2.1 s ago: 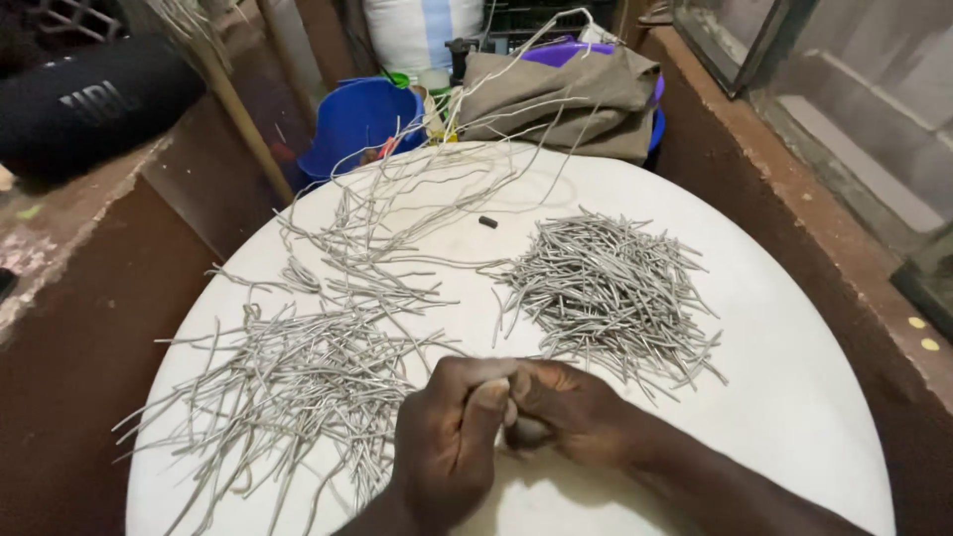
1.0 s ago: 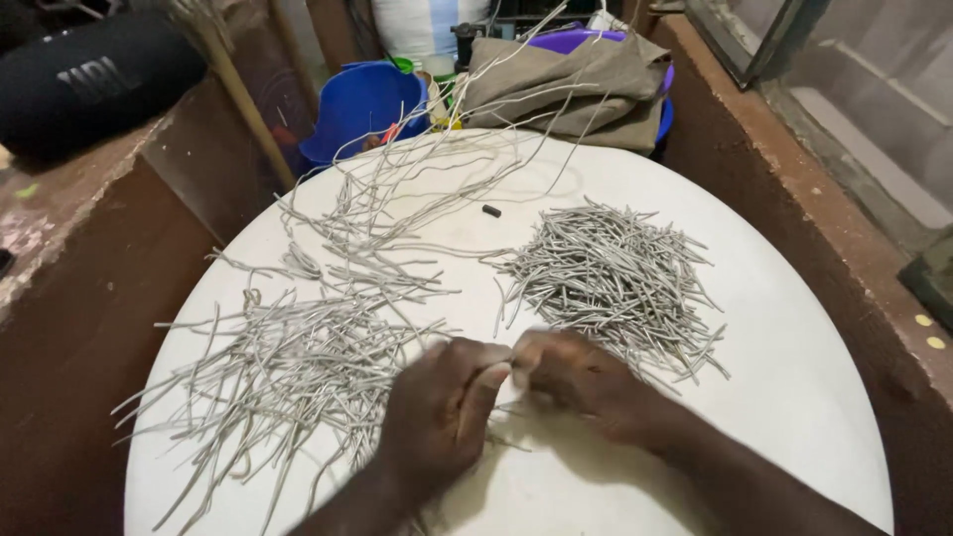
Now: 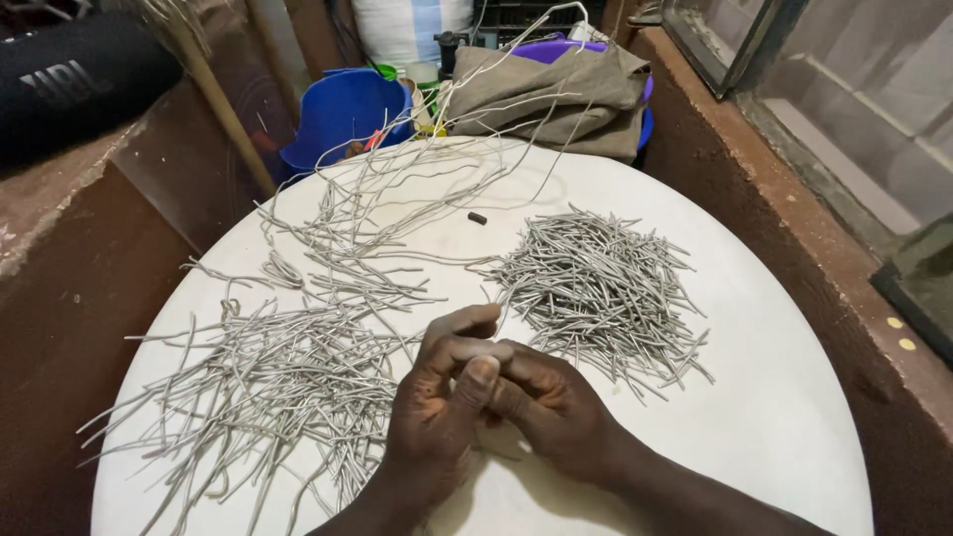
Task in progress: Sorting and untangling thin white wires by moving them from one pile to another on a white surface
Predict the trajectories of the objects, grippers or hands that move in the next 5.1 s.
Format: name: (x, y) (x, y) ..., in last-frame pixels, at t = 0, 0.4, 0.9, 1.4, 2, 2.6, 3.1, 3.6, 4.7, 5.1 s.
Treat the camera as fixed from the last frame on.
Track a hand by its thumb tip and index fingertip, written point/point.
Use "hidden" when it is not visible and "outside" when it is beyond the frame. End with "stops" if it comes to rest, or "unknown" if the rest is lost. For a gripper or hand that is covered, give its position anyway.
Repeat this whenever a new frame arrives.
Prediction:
short white wire piece: (496, 372) (529, 354) hidden hidden hidden hidden hidden hidden hidden hidden
short white wire piece: hidden hidden hidden hidden hidden hidden (426, 330) (461, 342) (481, 351) (493, 361)
left hand: (487, 367)/(506, 360) (353, 288)/(390, 279) (379, 300)/(396, 307) (377, 301)/(388, 305) (391, 338)/(407, 321) (395, 342)/(397, 341) (398, 342)/(397, 343) (434, 343)/(436, 345) (462, 353)/(475, 356) (472, 371)/(475, 368)
right hand: (488, 383)/(470, 395) (535, 329)/(525, 330) (459, 451)/(441, 460) (444, 467)/(436, 470) (465, 451)/(487, 440) (549, 329)/(532, 313) (606, 252)/(597, 237) (489, 352)/(482, 334) (500, 349)/(492, 371) (500, 369)/(524, 387)

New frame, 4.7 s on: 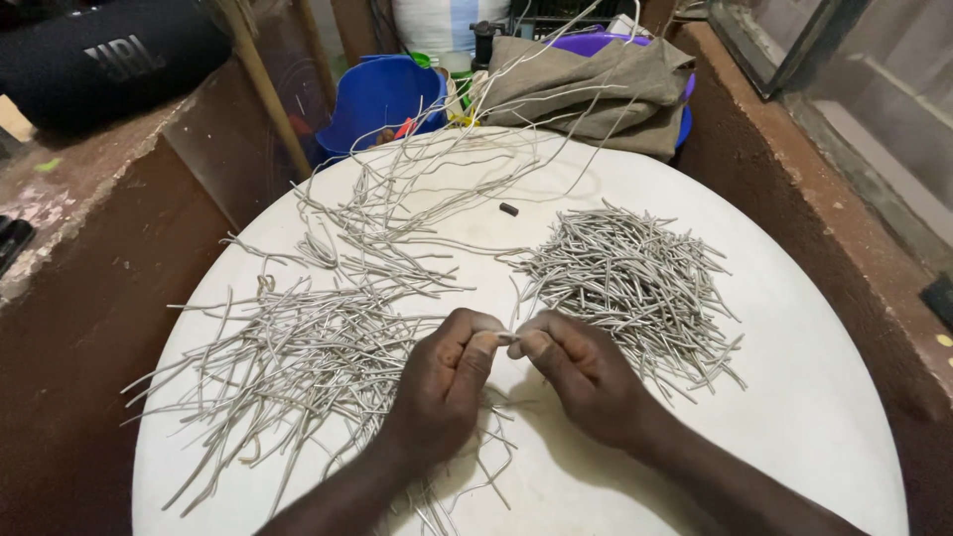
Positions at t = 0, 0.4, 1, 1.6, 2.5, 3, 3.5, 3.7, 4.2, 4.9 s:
short white wire piece: (508, 338) (518, 349) (526, 356) (518, 344) (541, 352) (536, 356) hidden hidden hidden hidden
long bent white wire: (499, 74) (499, 74) (499, 74) (499, 74) (499, 74) (499, 74) (499, 74) (499, 74) (492, 79) (533, 82)
left hand: (490, 338)/(501, 342) (497, 357)/(499, 354) (499, 371)/(508, 361) (510, 358)/(515, 352) (493, 352)/(503, 344) (532, 389)/(527, 295) (554, 433)/(567, 392) (536, 413)/(545, 371) (504, 354)/(507, 335) (365, 262)/(376, 251)
right hand: (527, 337)/(517, 359) (525, 357)/(548, 377) (534, 367)/(554, 377) (537, 363)/(548, 376) (547, 346)/(554, 360) (543, 339)/(549, 345) (587, 266)/(596, 251) (498, 274)/(499, 267) (495, 229)/(492, 229) (470, 280)/(475, 274)

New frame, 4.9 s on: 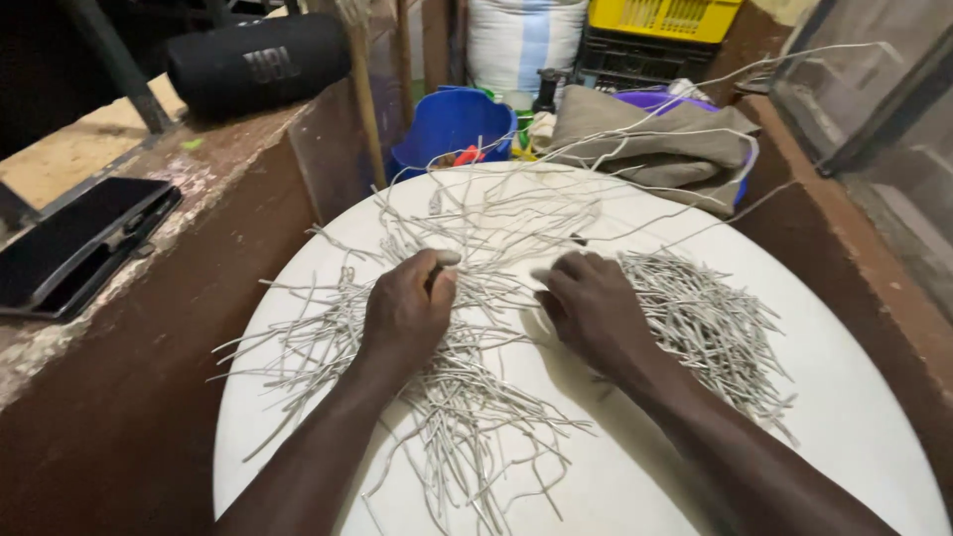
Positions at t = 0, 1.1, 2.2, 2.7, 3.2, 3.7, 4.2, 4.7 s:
thin white wire piece: (462, 270) (577, 355) (585, 386) (585, 377) (590, 388) (573, 370) (514, 345) (534, 351)
left hand: (450, 271)/(457, 262) (549, 368)/(554, 361) (565, 393)/(558, 386) (576, 378)/(564, 382) (583, 389)/(573, 389) (562, 384)/(581, 370) (516, 359)/(528, 351) (533, 390)/(525, 398)
right hand: (538, 302)/(542, 298) (604, 370)/(607, 366) (594, 384)/(616, 433) (597, 383)/(606, 424) (599, 395)/(602, 430) (586, 372)/(579, 385) (716, 286)/(714, 300) (647, 336)/(651, 333)

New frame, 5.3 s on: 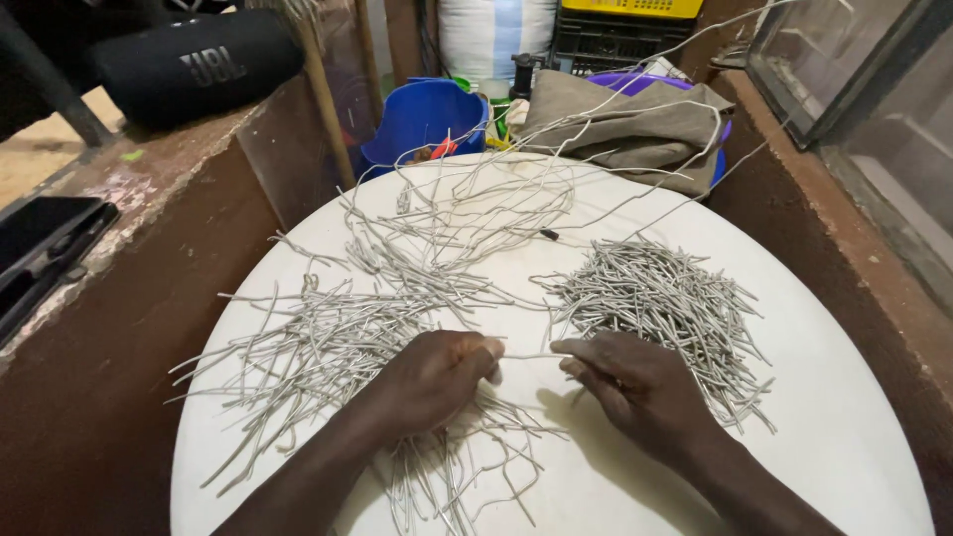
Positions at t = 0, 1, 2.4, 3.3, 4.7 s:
thin white wire piece: (526, 356) (548, 355) (561, 370) (557, 368) hidden
left hand: (495, 343)/(494, 378) (529, 352)/(539, 367) (553, 375)/(565, 378) (525, 385)/(545, 378) (433, 309)/(430, 301)
right hand: (569, 371)/(557, 351) (567, 360)/(558, 378) (575, 385)/(569, 410) (572, 376)/(575, 401) (659, 274)/(681, 261)

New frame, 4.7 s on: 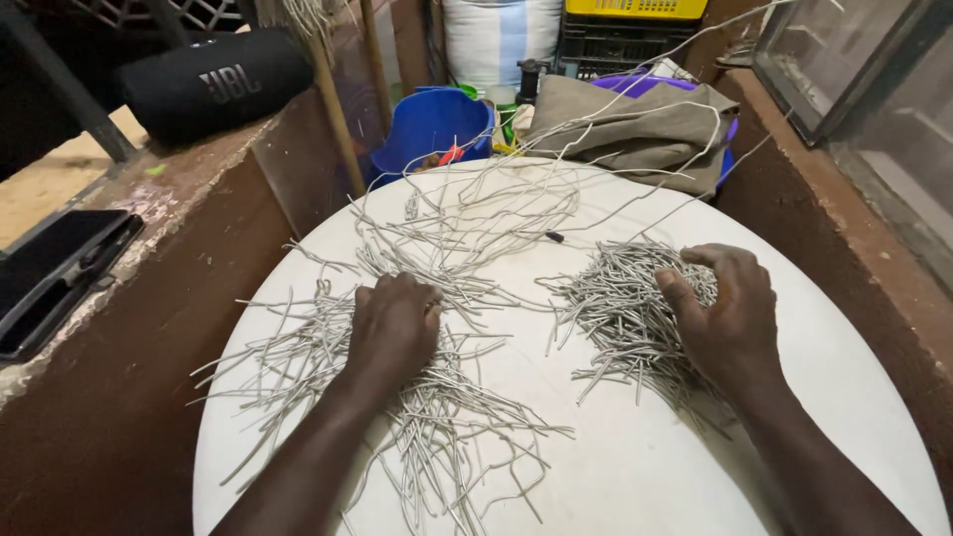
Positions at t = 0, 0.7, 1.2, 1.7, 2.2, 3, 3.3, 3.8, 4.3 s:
curved white wire piece: (499, 304) (518, 303) (509, 325) (536, 347) (527, 343) (525, 366) (556, 388) (555, 419) (541, 393)
left hand: (439, 311)/(436, 304) (493, 311)/(489, 314) (446, 292)/(458, 291) (503, 354)/(516, 330) (503, 332)/(510, 328) (512, 339)/(523, 319) (527, 404)/(560, 348) (535, 405)/(552, 376) (514, 390)/(549, 354)
right hand: (661, 272)/(682, 258) (621, 311)/(628, 292) (562, 369)/(539, 365) (575, 366)/(563, 366) (566, 365)/(543, 373) (545, 381)/(530, 413) (591, 389)/(598, 416) (582, 402)/(585, 422) (558, 417)/(581, 435)

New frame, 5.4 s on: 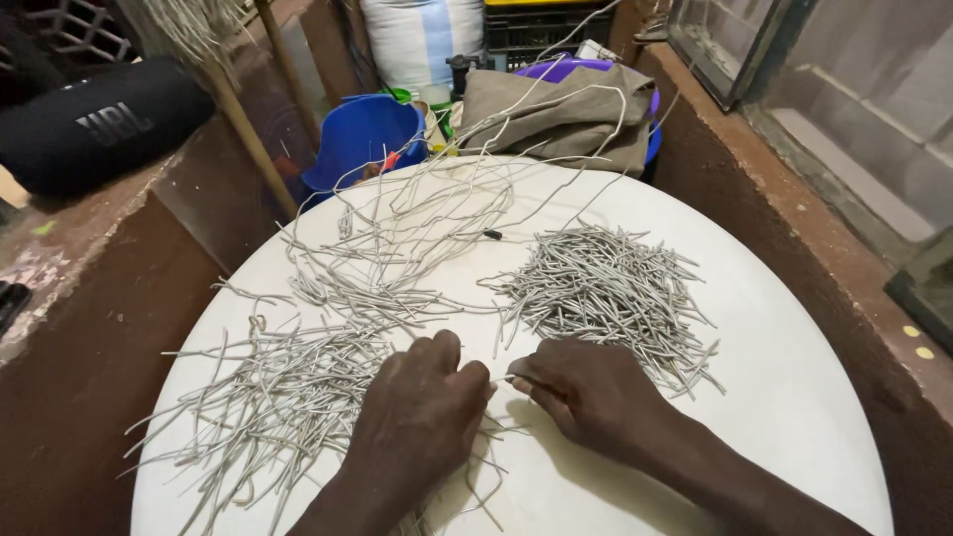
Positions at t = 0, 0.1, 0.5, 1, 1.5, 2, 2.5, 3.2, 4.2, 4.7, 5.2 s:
curved white wire piece: (500, 381) (501, 386) (509, 374) (498, 368) (493, 352) (512, 399) (501, 381) (504, 373) (517, 412) (519, 395) (515, 391)
left hand: (489, 390)/(466, 395) (492, 399)/(470, 399) (492, 386)/(470, 392) (489, 375)/(458, 395) (483, 370)/(483, 368) (485, 416)/(483, 408) (488, 385)/(503, 410) (492, 379)/(507, 386) (503, 415)/(518, 424) (507, 407)/(491, 418) (506, 403)/(501, 403)
right hand: (517, 386)/(531, 393) (517, 391)/(529, 394) (531, 380)/(533, 382) (514, 381)/(525, 393) (514, 361)/(510, 389) (528, 395)/(548, 412) (515, 372)/(518, 409) (517, 368)/(519, 395) (533, 409)/(541, 428) (536, 390)/(547, 418) (523, 391)/(531, 423)

